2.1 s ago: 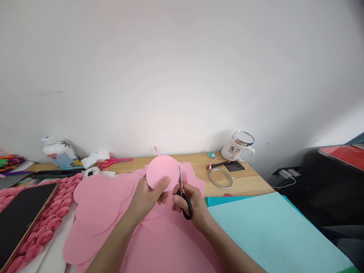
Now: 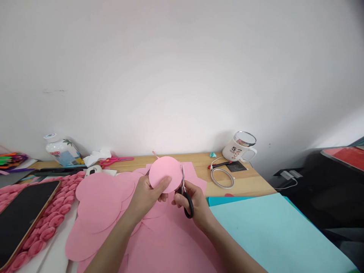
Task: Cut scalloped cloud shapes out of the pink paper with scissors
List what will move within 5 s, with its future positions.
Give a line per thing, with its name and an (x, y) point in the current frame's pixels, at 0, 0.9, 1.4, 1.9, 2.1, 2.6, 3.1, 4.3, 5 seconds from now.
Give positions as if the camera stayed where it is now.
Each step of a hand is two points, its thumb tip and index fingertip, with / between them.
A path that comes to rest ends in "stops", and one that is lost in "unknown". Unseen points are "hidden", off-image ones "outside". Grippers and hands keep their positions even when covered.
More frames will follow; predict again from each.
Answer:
black-handled scissors: (185, 194) (185, 196) (185, 194) (185, 193) (185, 194) (195, 185) (196, 185) (198, 188) (212, 181)
small pink paper circle: (166, 174) (169, 173) (166, 174) (165, 174) (166, 174) (107, 169) (99, 191) (103, 192) (103, 192)
partly cut pink paper sheet: (172, 218) (172, 218) (172, 218) (172, 218) (172, 218) (172, 218) (172, 218) (178, 208) (164, 173)
left hand: (171, 179)/(167, 194) (176, 182)/(169, 200) (170, 179)/(161, 197) (170, 180)/(160, 199) (169, 181)/(159, 199) (128, 166)/(132, 173) (136, 172)/(130, 170) (167, 179)/(164, 186) (163, 176)/(148, 189)
right hand: (173, 197)/(177, 195) (171, 195)/(176, 198) (174, 195)/(176, 193) (174, 195)/(177, 194) (174, 196)/(176, 194) (184, 179)/(187, 186) (188, 177)/(190, 184) (197, 172)/(196, 180) (199, 175)/(200, 181)

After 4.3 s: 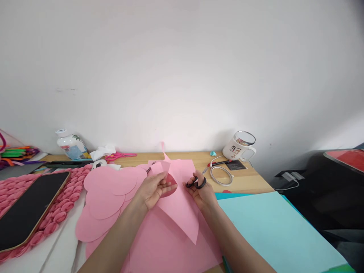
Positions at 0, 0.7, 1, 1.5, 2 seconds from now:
black-handled scissors: (196, 183) (210, 175) (179, 190) (180, 191) (180, 187)
partly cut pink paper sheet: (176, 199) (165, 166) (144, 155) (156, 164) (158, 166)
left hand: (167, 173)/(165, 179) (163, 169)/(150, 181) (158, 163)/(149, 171) (169, 172)/(152, 184) (173, 172)/(171, 178)
right hand: (196, 168)/(195, 176) (198, 169)/(199, 176) (169, 193)/(171, 185) (168, 196)/(173, 188) (168, 189)/(176, 189)

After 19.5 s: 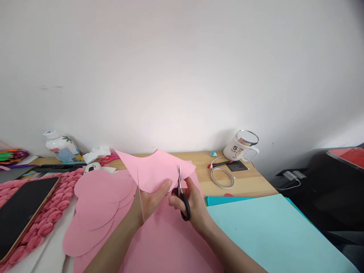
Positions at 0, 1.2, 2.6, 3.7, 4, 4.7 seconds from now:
right hand: (166, 198)/(174, 181) (168, 199)/(174, 178) (166, 200)/(172, 183) (167, 198)/(169, 189) (166, 199)/(170, 193) (165, 202)/(166, 199)

